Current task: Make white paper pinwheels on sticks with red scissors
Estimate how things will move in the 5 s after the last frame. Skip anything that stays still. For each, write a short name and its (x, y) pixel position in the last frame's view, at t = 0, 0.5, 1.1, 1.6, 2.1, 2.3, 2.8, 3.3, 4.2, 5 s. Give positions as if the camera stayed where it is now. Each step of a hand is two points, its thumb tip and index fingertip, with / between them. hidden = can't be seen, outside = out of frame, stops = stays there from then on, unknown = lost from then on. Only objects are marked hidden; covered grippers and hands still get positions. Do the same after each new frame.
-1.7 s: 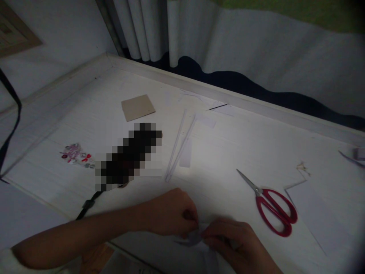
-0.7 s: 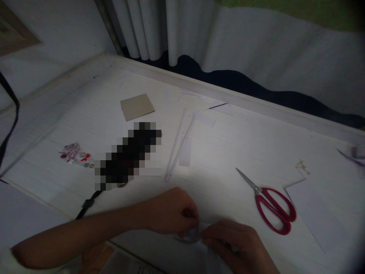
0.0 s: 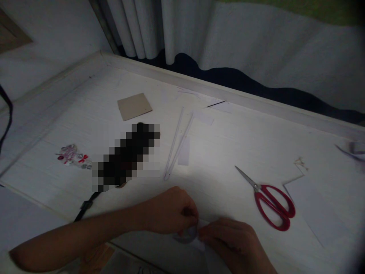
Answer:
white paper pinwheel head: (192, 235) (198, 228) (201, 228) (209, 225) (218, 220) (222, 220) (228, 216) (236, 215) (229, 215) (226, 214)
left hand: (191, 222)/(196, 236) (197, 222)/(203, 228) (197, 217)/(202, 217) (206, 221)/(208, 221) (210, 218)/(216, 216) (211, 218)/(218, 216) (217, 213)/(220, 214) (226, 224)/(228, 205) (233, 224)/(239, 203) (223, 210)/(231, 201)
right hand: (204, 237)/(196, 241) (207, 232)/(206, 229) (211, 237)/(207, 235) (216, 234)/(209, 218) (225, 228)/(223, 204) (225, 228)/(225, 199) (230, 226)/(231, 205) (243, 227)/(247, 215) (247, 236)/(241, 221) (242, 240)/(232, 232)

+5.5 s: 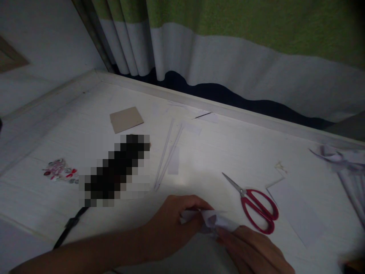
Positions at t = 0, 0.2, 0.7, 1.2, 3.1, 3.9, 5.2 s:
white paper pinwheel head: (210, 221) (211, 221) (212, 217) (215, 220) (215, 225) (229, 213) (256, 156)
left hand: (205, 217)/(216, 217) (204, 217)/(215, 214) (206, 217)/(214, 206) (209, 216)/(217, 210) (218, 249)/(220, 224) (236, 221)/(231, 211) (266, 171)/(261, 162)

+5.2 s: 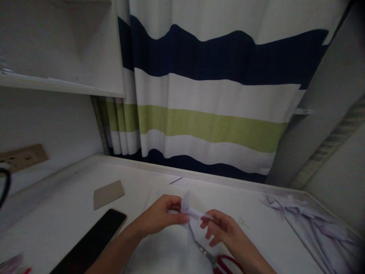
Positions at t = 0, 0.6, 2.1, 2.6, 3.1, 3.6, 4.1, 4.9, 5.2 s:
white paper pinwheel head: (189, 212) (107, 171) (114, 182) (130, 201) (153, 228) (166, 237) (167, 235) (176, 232) (176, 233)
rolled white paper stick: (144, 231) (144, 231) (174, 194) (224, 188) (220, 189) (202, 217) (192, 219) (185, 217) (186, 217)
left hand: (189, 221)/(191, 216) (106, 176)/(110, 174) (116, 189)/(116, 184) unknown
right hand: (206, 224)/(203, 225) (153, 203)/(156, 204) (190, 173)/(189, 176) (248, 180)/(248, 177) (242, 181)/(241, 181) (191, 204)/(179, 198) (186, 215)/(176, 208) (188, 220)/(178, 203) (186, 221)/(177, 208)

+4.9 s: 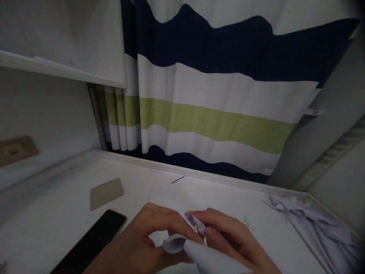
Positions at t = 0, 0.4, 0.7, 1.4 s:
white paper pinwheel head: (197, 253) (198, 254) (192, 261) (198, 240)
left hand: (193, 262)/(203, 249) (192, 259)/(206, 250) (193, 262)/(208, 263) (188, 244)/(186, 224)
right hand: (209, 236)/(197, 216) (206, 236)/(196, 222) (207, 247)/(207, 239) unknown

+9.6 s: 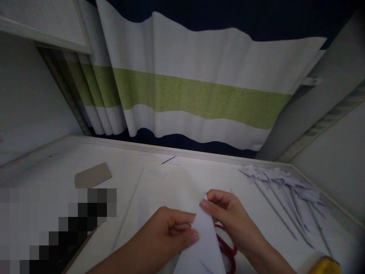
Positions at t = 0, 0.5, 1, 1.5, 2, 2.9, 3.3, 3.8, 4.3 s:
white rectangular paper sheet: (201, 245) (200, 250) (197, 230) (201, 202) (203, 210) (202, 210) (201, 210) (194, 214) (182, 220)
left hand: (208, 237)/(221, 237) (206, 237)/(218, 228) (193, 215)/(201, 202) (186, 202)/(186, 190) (187, 204)/(188, 196) (183, 195)/(194, 200) (183, 197)/(193, 203) (181, 194)/(190, 191) (181, 196)/(188, 193)
right hand: (199, 203)/(205, 210) (199, 202)/(205, 209) (205, 210)/(199, 189) (203, 198)/(198, 212) (212, 185)/(199, 202) (210, 189)/(208, 211) (209, 192)/(203, 192) (217, 212)/(205, 205) (197, 236)/(184, 224)

